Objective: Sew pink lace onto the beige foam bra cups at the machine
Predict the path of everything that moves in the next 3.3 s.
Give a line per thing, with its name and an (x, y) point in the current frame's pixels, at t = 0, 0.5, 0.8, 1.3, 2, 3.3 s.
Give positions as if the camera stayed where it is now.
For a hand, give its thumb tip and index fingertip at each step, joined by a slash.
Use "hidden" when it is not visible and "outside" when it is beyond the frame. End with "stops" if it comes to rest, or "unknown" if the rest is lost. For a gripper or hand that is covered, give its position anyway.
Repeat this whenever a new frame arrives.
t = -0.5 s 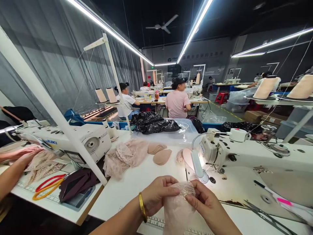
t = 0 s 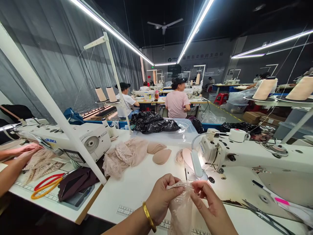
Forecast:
pink lace piece: (181, 209) (185, 214) (181, 206) (181, 203) (179, 216) (182, 181)
beige foam bra cup: (155, 148) (155, 148) (155, 148) (157, 142) (174, 196) (193, 190)
left hand: (185, 190)/(169, 190) (187, 200)/(174, 192) (160, 151)/(160, 147) (155, 139)/(157, 141) (189, 197)/(187, 187) (192, 189)/(190, 187)
right hand: (193, 190)/(192, 191) (195, 186)/(194, 196) (195, 179)/(193, 188) (193, 181)/(193, 179) (193, 191)/(191, 186) (208, 196)/(198, 195)

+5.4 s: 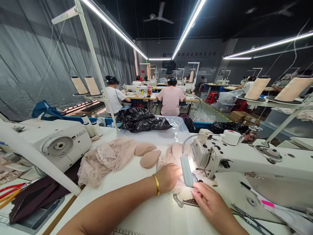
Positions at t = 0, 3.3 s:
pink lace piece: (176, 176) (198, 228)
beige foam bra cup: (185, 190) (197, 231)
left hand: (178, 180)/(181, 181) outside
right hand: (193, 189)/(189, 187) (199, 211)/(194, 207)

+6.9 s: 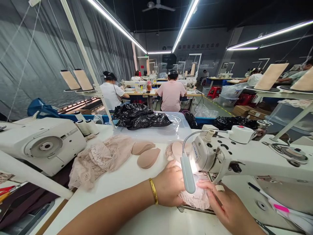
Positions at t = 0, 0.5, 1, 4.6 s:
pink lace piece: (197, 195) (195, 194) (196, 193) (178, 172)
beige foam bra cup: (196, 197) (193, 198) (195, 198) (180, 171)
left hand: (185, 200)/(183, 192) (182, 203)/(184, 199) (177, 189)/(181, 192) (167, 188)/(167, 186)
right hand: (209, 192)/(200, 185) (208, 192)/(198, 193) (210, 194)/(194, 188) (204, 192)/(196, 192)

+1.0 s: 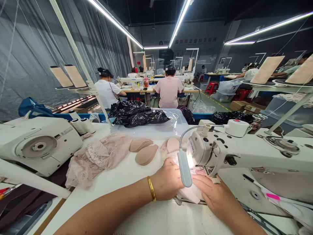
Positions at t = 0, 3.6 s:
pink lace piece: (193, 187) (175, 168)
beige foam bra cup: (192, 192) (177, 166)
left hand: (175, 183)/(178, 186) (165, 183)/(165, 182)

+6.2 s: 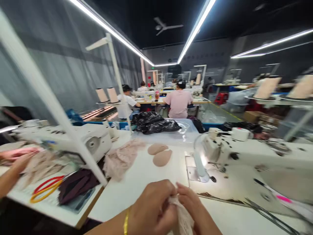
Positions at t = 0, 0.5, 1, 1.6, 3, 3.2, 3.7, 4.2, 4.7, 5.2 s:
pink lace piece: (183, 219) (204, 199) (195, 190) (186, 181) (191, 204) (190, 207) (181, 205) (188, 205) (201, 218) (178, 170)
pink lace piece: hidden (167, 208) (178, 216) (150, 174) (145, 166) stops
beige foam bra cup: (156, 149) (156, 149) (156, 149) (156, 149) (156, 149) (156, 149) (158, 146) (161, 143) (185, 205) (183, 174)
black thread snips: (257, 208) (231, 202) (209, 197) hidden (268, 207) stops
left hand: (163, 196)/(167, 197) (188, 196)/(177, 207) (199, 203)/(199, 190) (158, 156)/(158, 149) (188, 194)/(180, 190) (191, 196)/(185, 194) (168, 155)/(169, 154) (160, 141)/(161, 142) (194, 201)/(195, 181) (167, 168)/(171, 168)
right hand: (185, 221)/(178, 211) (234, 201)/(227, 193) (212, 209)/(210, 200) (244, 207)/(241, 199) (200, 207)/(196, 194) (196, 196)/(197, 203) (195, 182)/(199, 195) (198, 179)/(199, 191) (195, 190)/(195, 197) (201, 188)/(197, 188)

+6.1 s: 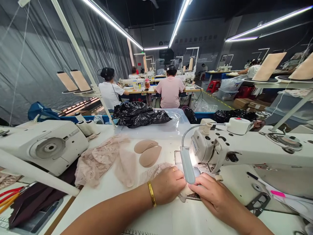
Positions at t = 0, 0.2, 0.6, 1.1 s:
left hand: (181, 185)/(180, 187) (183, 186)/(180, 188) (186, 188)/(181, 189) (186, 190)/(183, 190)
right hand: (201, 189)/(189, 188) (202, 190)/(192, 191) (203, 191)/(193, 195) (204, 195)/(199, 202)

